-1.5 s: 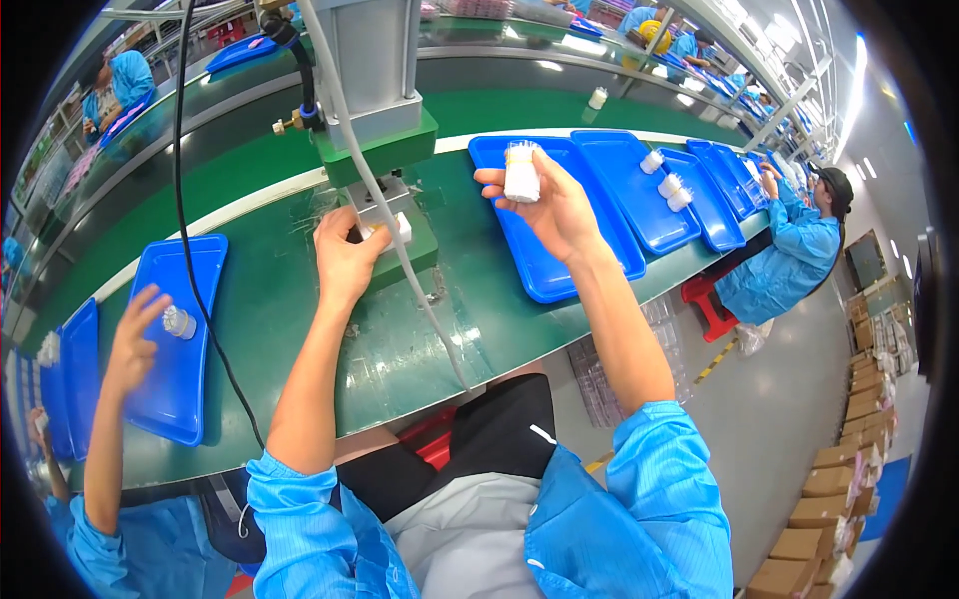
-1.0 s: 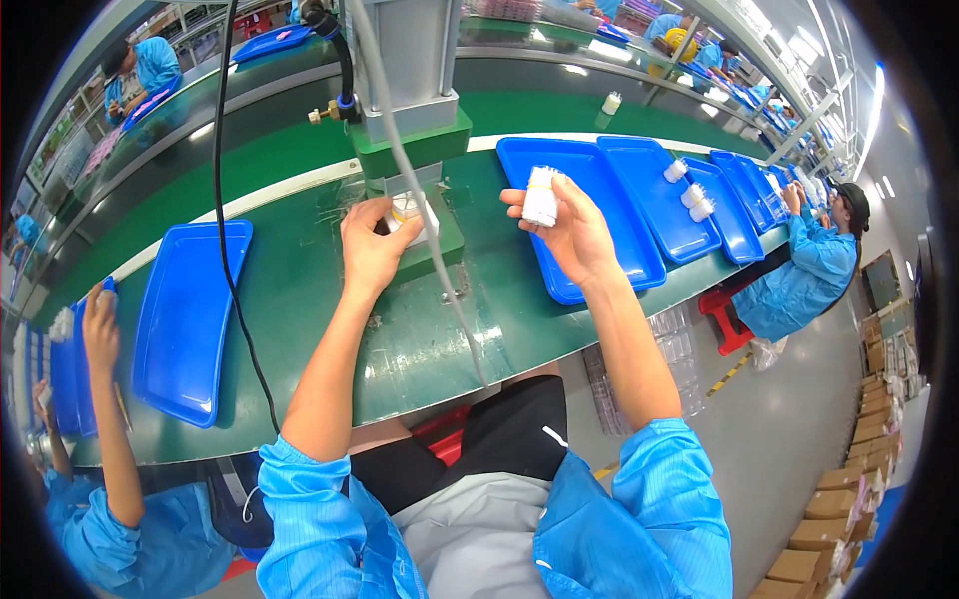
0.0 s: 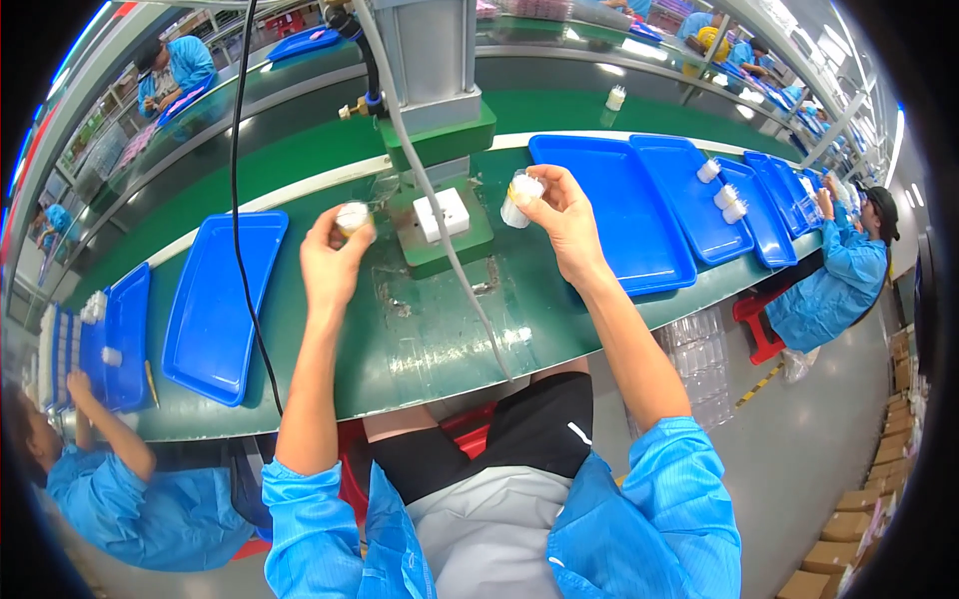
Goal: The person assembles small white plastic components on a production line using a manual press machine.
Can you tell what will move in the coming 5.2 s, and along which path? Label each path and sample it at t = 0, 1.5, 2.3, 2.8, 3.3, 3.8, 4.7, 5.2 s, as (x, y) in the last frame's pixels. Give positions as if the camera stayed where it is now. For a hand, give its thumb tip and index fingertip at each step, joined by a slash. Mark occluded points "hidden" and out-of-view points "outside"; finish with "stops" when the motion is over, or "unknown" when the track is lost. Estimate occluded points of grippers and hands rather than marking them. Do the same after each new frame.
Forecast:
white plastic component: (352, 220) (183, 311) stops
white plastic component: (521, 201) (435, 199) (430, 206) (432, 213) (420, 219) (425, 219) (431, 203) (427, 217)
white plastic component: (616, 99) (616, 99) (616, 99) (503, 71) (469, 64) (533, 196) (516, 291) (511, 295)
left hand: (366, 230)/(350, 210) (375, 233)/(350, 189) (445, 216)/(428, 196) (449, 227)/(435, 207) (447, 220)/(433, 210) (448, 218)/(433, 201) stops
right hand: (514, 196)/(521, 169) (438, 203)/(442, 175) (521, 111)/(528, 99) (495, 101)/(511, 90) (493, 117)/(505, 105) (536, 226)/(546, 198) (506, 311)/(518, 279) (506, 313)/(519, 279)

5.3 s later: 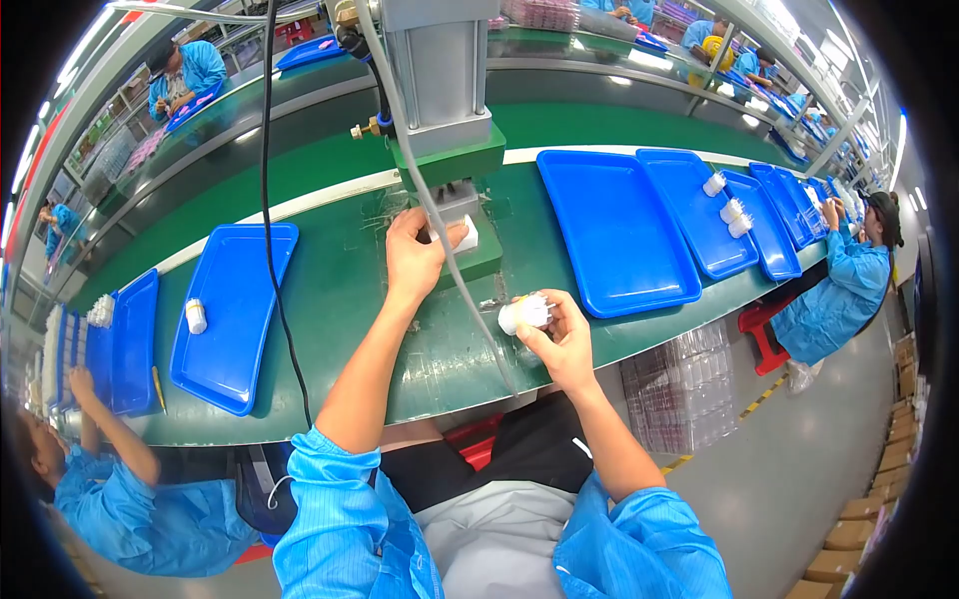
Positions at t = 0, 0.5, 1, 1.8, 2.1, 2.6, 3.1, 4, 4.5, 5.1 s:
white plastic component: (444, 232) (443, 230) (404, 208) (332, 275) (279, 267) (233, 300) stops
white plastic component: (524, 314) (523, 312) (522, 316) (447, 262) (401, 256) (403, 251) (406, 248) (436, 230) (439, 240) (447, 223)
left hand: (460, 234)/(445, 216) (460, 231)/(445, 215) (414, 223)/(398, 202) (339, 275)/(322, 258) (269, 267)/(270, 256) (236, 296)/(215, 283) (322, 257)/(304, 231) (466, 222)/(444, 210) stops
right hand: (516, 330)/(531, 296) (518, 330)/(531, 297) (520, 324)/(532, 291) (483, 235)/(494, 211) (463, 209)/(468, 188) (455, 217)/(459, 189) (449, 221)/(460, 194) (504, 252)/(509, 225) (521, 286)/(526, 261) (523, 305)/(527, 282)

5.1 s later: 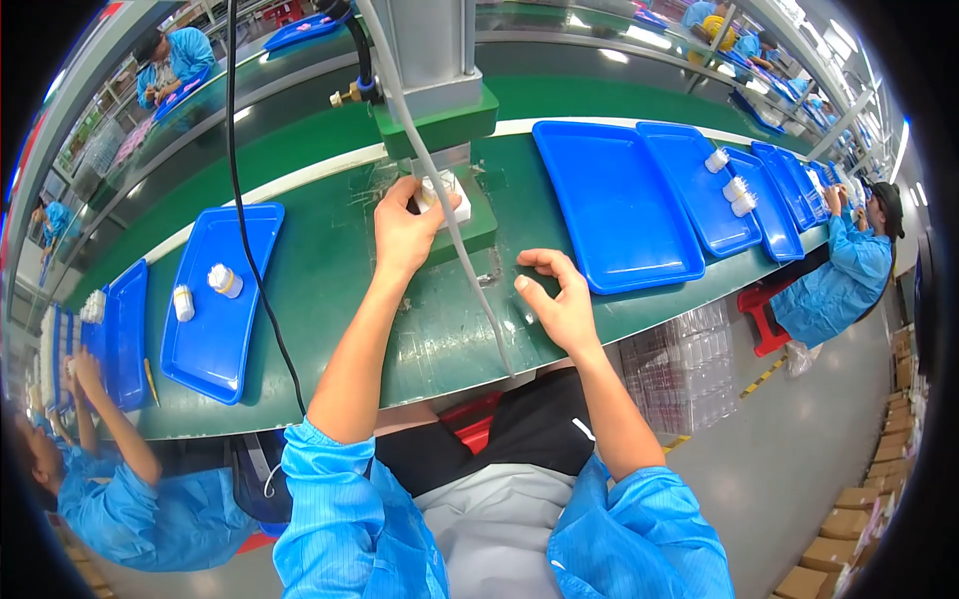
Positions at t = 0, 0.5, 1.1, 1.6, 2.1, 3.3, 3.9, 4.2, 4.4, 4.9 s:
white plastic component: (437, 192) (433, 204) (425, 202) (434, 205) (440, 192) (315, 254) (269, 249) (203, 285) (190, 289) (182, 291)
white plastic component: (743, 204) (743, 204) (743, 204) (743, 204) (743, 204) (743, 204) (743, 204) (743, 204) (750, 207) (697, 158)
left hand: (457, 199)/(441, 189) (456, 200)/(440, 186) (446, 199)/(432, 185) (451, 199)/(435, 184) (454, 199)/(439, 183) (332, 253)/(317, 236) (270, 248)/(255, 233) (190, 281)/(182, 278) (196, 282)/(178, 277) (272, 250)/(253, 224)
right hand: (522, 281)/(526, 258) (521, 283)/(526, 259) (513, 283)/(520, 261) (520, 283)/(524, 259) (520, 282)/(524, 258) (528, 280)/(530, 258) (554, 282)/(556, 258) (679, 205)/(683, 194) (743, 198)/(760, 200) (693, 165)/(702, 156)

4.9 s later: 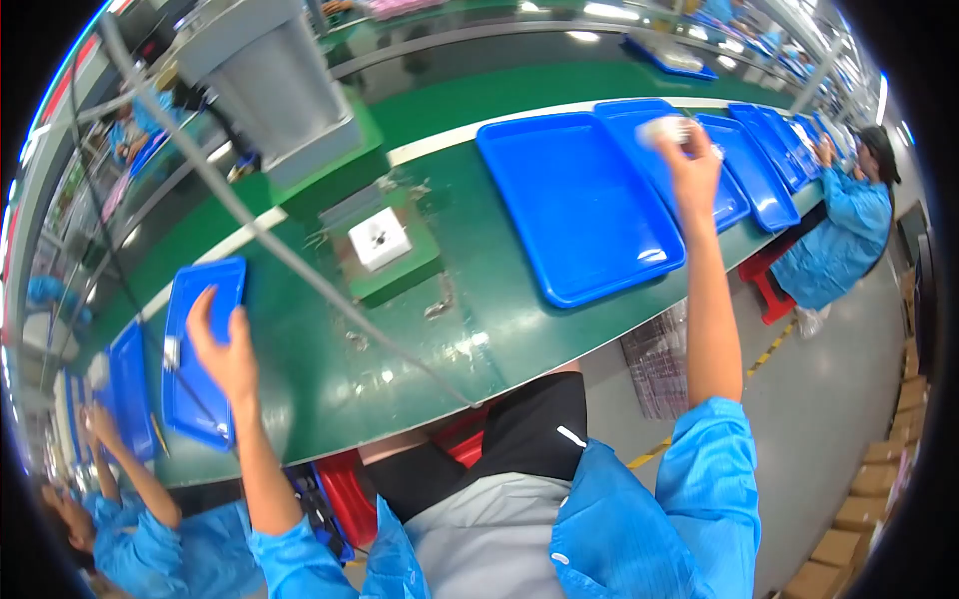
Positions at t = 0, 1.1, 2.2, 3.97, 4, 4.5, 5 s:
white plastic component: (664, 133) (367, 235) (366, 241) stops
empty blue tray: (578, 207) (578, 207) (578, 207) (764, 161) (766, 164) stops
left hand: (239, 306)/(218, 285) (390, 235)/(367, 207) (386, 236)/(374, 220) (367, 241)/(361, 227) (367, 241)/(361, 227) (371, 243)/(365, 227) (378, 245)/(368, 226)
right hand: (661, 142)/(671, 129) (400, 237)/(393, 181) (586, 249)/(591, 219) (772, 193)/(778, 187) (772, 195)/(777, 190) (758, 202)/(762, 201) (738, 145)/(742, 136)

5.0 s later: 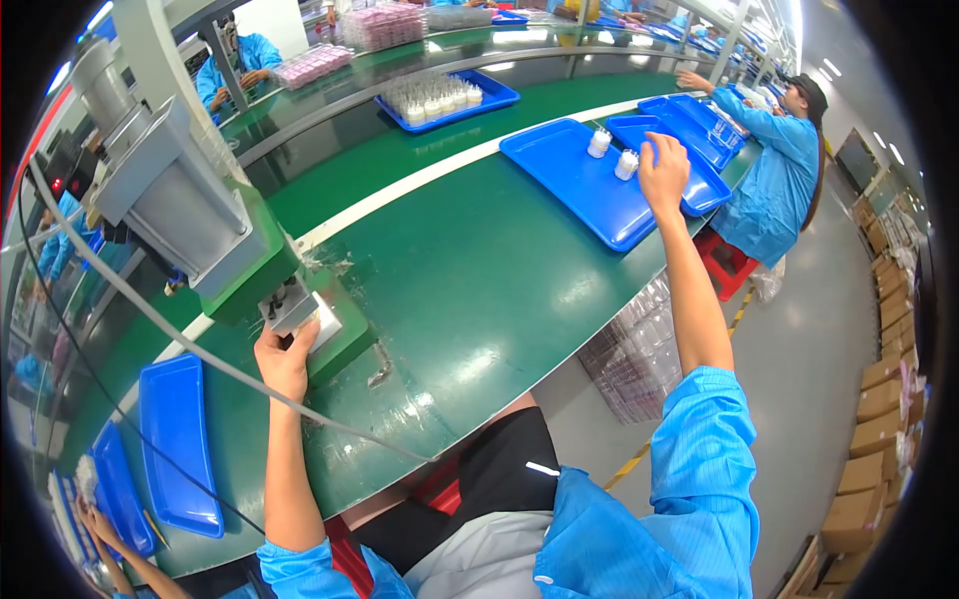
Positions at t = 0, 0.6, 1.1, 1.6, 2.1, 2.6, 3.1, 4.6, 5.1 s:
white plastic component: (300, 328) (310, 320) (311, 344) (320, 328) (237, 380) (250, 399) (227, 387) (165, 414) (165, 414)
white plastic component: hidden hidden hidden hidden hidden hidden hidden (347, 279) (311, 300)
blue tray of white components: (447, 100) (447, 100) (409, 113) (388, 124) (393, 171) (420, 252) (442, 285) (427, 332) (427, 332)
left hand: (313, 325)/(301, 309) (323, 326)/(310, 310) (326, 339)/(312, 321) (328, 333)/(312, 311) (250, 382)/(234, 366) (259, 403)/(243, 391) (234, 387)/(215, 376) (304, 328)/(279, 298) (309, 315)/(298, 297)
right hand: (644, 145)/(647, 135) (448, 155)/(448, 142) (463, 130)/(460, 115) (439, 131)/(434, 130) (413, 200)/(414, 192) (439, 287)/(438, 275) (463, 334)/(477, 321) (349, 292)/(354, 252) (306, 304)/(313, 275)

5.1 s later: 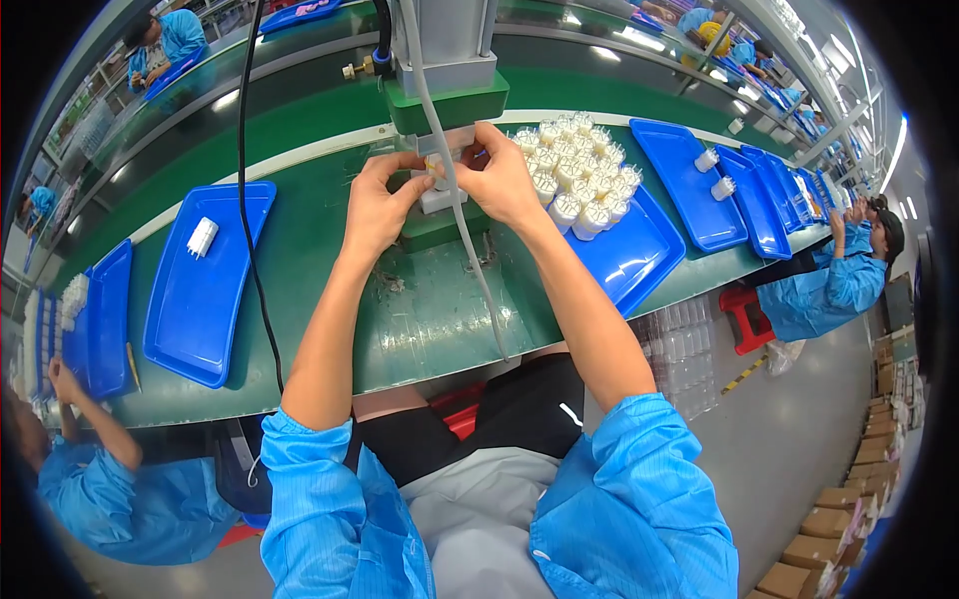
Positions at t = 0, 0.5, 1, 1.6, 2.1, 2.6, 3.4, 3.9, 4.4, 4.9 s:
white plastic component: (437, 169) (434, 173) (431, 176) (432, 171) (431, 172) (429, 189) (460, 180) (445, 177) (436, 190) (440, 190)
blue tray of white components: (599, 222) (599, 222) (599, 222) (599, 222) (592, 218) (593, 218) (598, 209) (590, 206) (585, 207) (599, 213)
left hand: (428, 182)/(419, 163) (428, 189)/(415, 165) (431, 193)/(417, 164) (446, 182)/(425, 162) (447, 184)/(432, 168) (449, 188)/(434, 173) (467, 186)/(446, 174) (463, 186)/(444, 167) (450, 188)/(427, 181) (456, 185)/(438, 178)
right hand: (438, 168)/(450, 147) (442, 170)/(442, 143) (432, 175)/(444, 143) (593, 237)/(606, 216) (585, 314)/(601, 299) (585, 309)/(596, 296) (591, 297)/(598, 283) (586, 287)/(594, 275) (571, 295)/(580, 281) (575, 296)/(586, 283)

